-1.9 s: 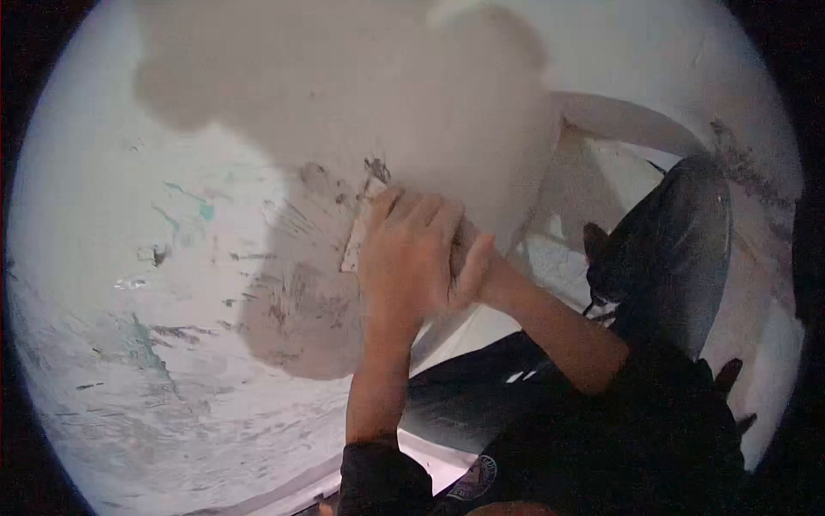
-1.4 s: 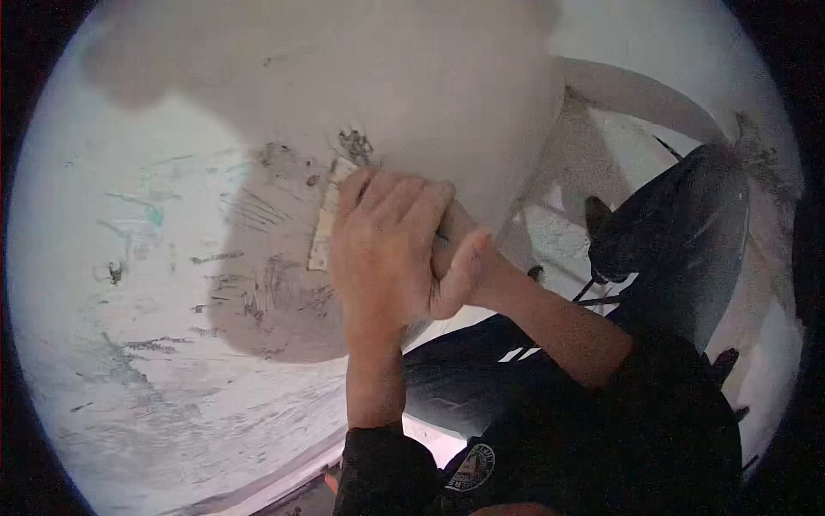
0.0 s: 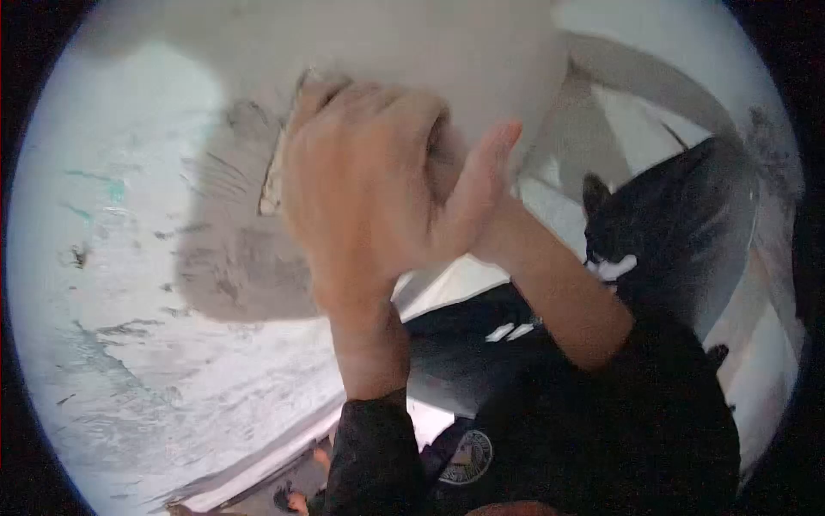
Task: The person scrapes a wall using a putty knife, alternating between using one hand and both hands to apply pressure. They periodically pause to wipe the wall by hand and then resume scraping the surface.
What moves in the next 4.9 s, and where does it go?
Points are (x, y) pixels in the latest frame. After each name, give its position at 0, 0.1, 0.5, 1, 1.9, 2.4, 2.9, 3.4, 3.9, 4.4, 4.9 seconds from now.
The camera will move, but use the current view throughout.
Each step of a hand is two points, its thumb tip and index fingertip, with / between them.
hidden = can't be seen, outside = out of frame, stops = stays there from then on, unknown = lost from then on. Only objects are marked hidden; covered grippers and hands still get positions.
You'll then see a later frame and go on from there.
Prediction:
metal putty knife: (286, 148) (318, 162) (315, 154) (306, 180) (274, 157) (243, 195) (289, 184) (301, 205) (309, 196) (325, 150) (345, 132)
left hand: (503, 147)/(449, 119) (506, 139)/(456, 112) (515, 166)/(472, 131) (518, 150)/(460, 125) (510, 144)/(425, 129) (498, 150)/(405, 132) (533, 136)/(441, 119) (534, 168)/(443, 150) (526, 163)/(443, 147) (555, 105)/(465, 88) (549, 122)/(480, 120)
right hand: (361, 227)/(341, 150) (357, 232)/(336, 146) (371, 221)/(348, 165) (367, 254)/(344, 184) (340, 242)/(322, 162) (350, 245)/(345, 188) (355, 236)/(343, 157) (348, 261)/(335, 189) (376, 262)/(350, 180) (364, 225)/(358, 132) (399, 195)/(402, 84)

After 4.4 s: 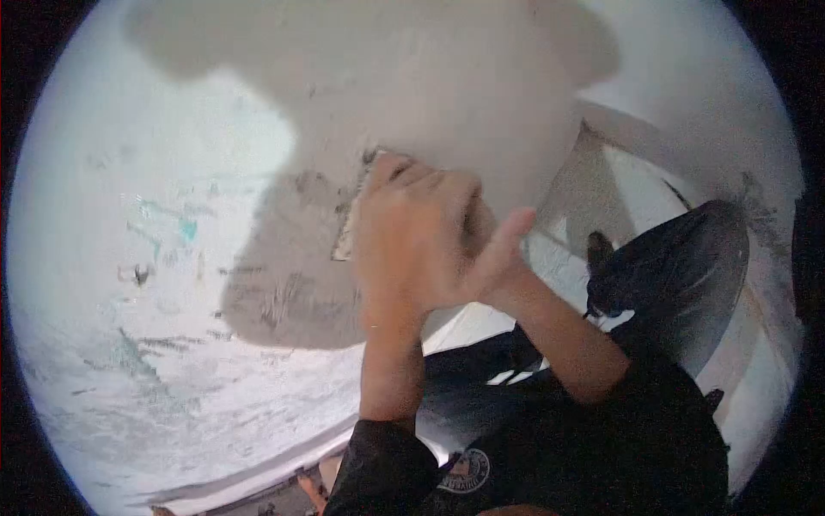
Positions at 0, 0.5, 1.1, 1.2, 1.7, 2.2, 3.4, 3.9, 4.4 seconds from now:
metal putty knife: (357, 208) (371, 192) (329, 187) (344, 201) (432, 150) (630, 140) (350, 200) (360, 186) (353, 193)
left hand: (525, 186)/(462, 168) (526, 194)/(475, 189) (487, 186)/(433, 187) (487, 184)/(432, 187) (407, 232)/(340, 173) (476, 161)/(399, 107) (492, 303)/(440, 222) (478, 266)/(430, 209) (477, 260)/(428, 205)
right hand: (381, 265)/(381, 193) (408, 245)/(417, 154) (341, 199)/(355, 138) (344, 204)/(359, 148) (455, 127)/(468, 140) (639, 143)/(630, 165) (429, 225)/(421, 183) (420, 256)/(421, 205) (406, 274)/(402, 205)

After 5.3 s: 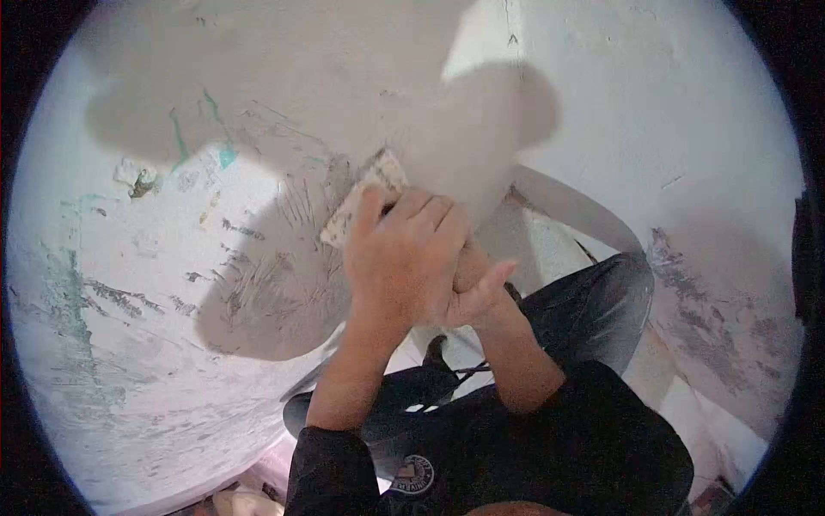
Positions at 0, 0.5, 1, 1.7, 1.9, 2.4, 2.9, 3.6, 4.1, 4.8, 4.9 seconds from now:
metal putty knife: (367, 199) (366, 199) (373, 192) (383, 189) (398, 192) (330, 305) (348, 198) (360, 181) (344, 193) (561, 246) (565, 230)
left hand: (498, 265)/(459, 218) (490, 257)/(456, 216) (496, 240)/(460, 205) (503, 221)/(468, 186) (521, 242)/(480, 206) (440, 315)/(414, 283) (473, 277)/(437, 231) (497, 240)/(457, 207) (486, 231)/(451, 202) (466, 256)/(471, 203) (463, 231)/(444, 157)
right hand: (413, 270)/(403, 225) (408, 269)/(380, 230) (465, 226)/(412, 214) (449, 206)/(402, 198) (416, 243)/(372, 240) (328, 322)/(305, 305) (404, 262)/(361, 236) (400, 228)/(366, 222) (415, 240)/(383, 233) (577, 246)/(565, 264) (579, 229)/(571, 249)

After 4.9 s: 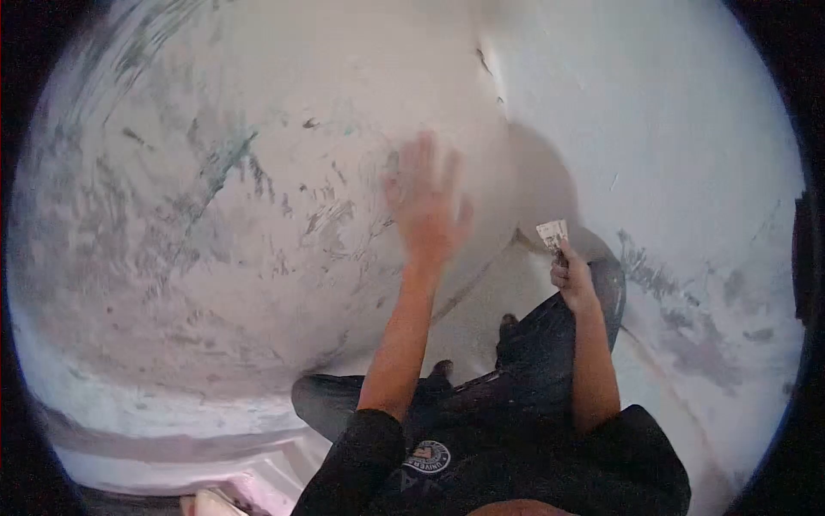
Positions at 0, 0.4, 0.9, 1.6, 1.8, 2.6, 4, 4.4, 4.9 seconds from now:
metal putty knife: (554, 239) (550, 245) (441, 303) (408, 341) (406, 314) (398, 286) (381, 294) (394, 282) (391, 288)
left hand: (478, 217)/(469, 168) (486, 299)/(483, 285) (405, 310)/(426, 304) (391, 329)/(405, 327) (397, 327)/(373, 307) (402, 297)/(402, 312) (390, 301)/(387, 317) (395, 293)/(392, 318) (399, 294)/(392, 319)
right hand: (564, 237)/(560, 254) (554, 242)/(552, 254) (448, 322)/(453, 310) (417, 358)/(421, 341) (414, 311)/(423, 299) (388, 311)/(409, 292) (377, 321)/(395, 295) (383, 318)/(400, 298) (389, 318)/(401, 298)

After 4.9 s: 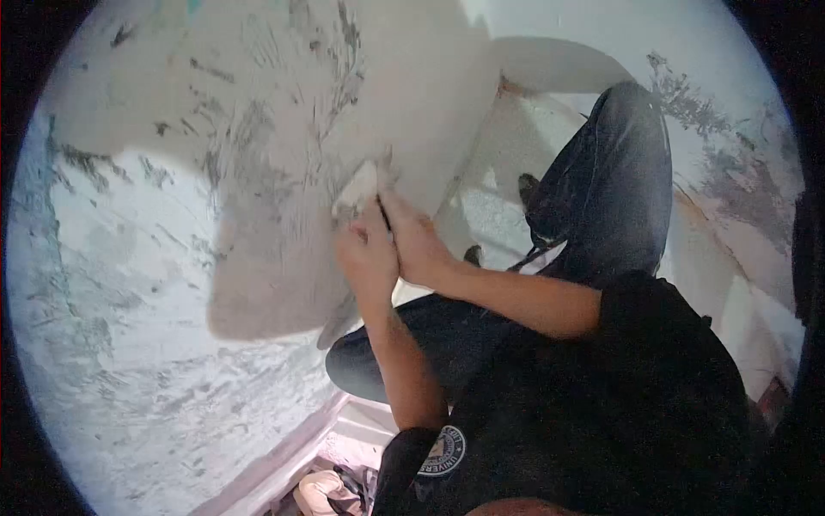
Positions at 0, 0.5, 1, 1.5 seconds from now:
metal putty knife: (360, 192) (370, 168) (366, 172) (381, 187)
left hand: (371, 196)/(378, 232) (379, 177)/(382, 214) (378, 171)/(390, 211) (386, 185)/(415, 197)
right hand: (374, 232)/(379, 198) (378, 217)/(388, 185) (384, 211)/(389, 172) (403, 211)/(395, 153)

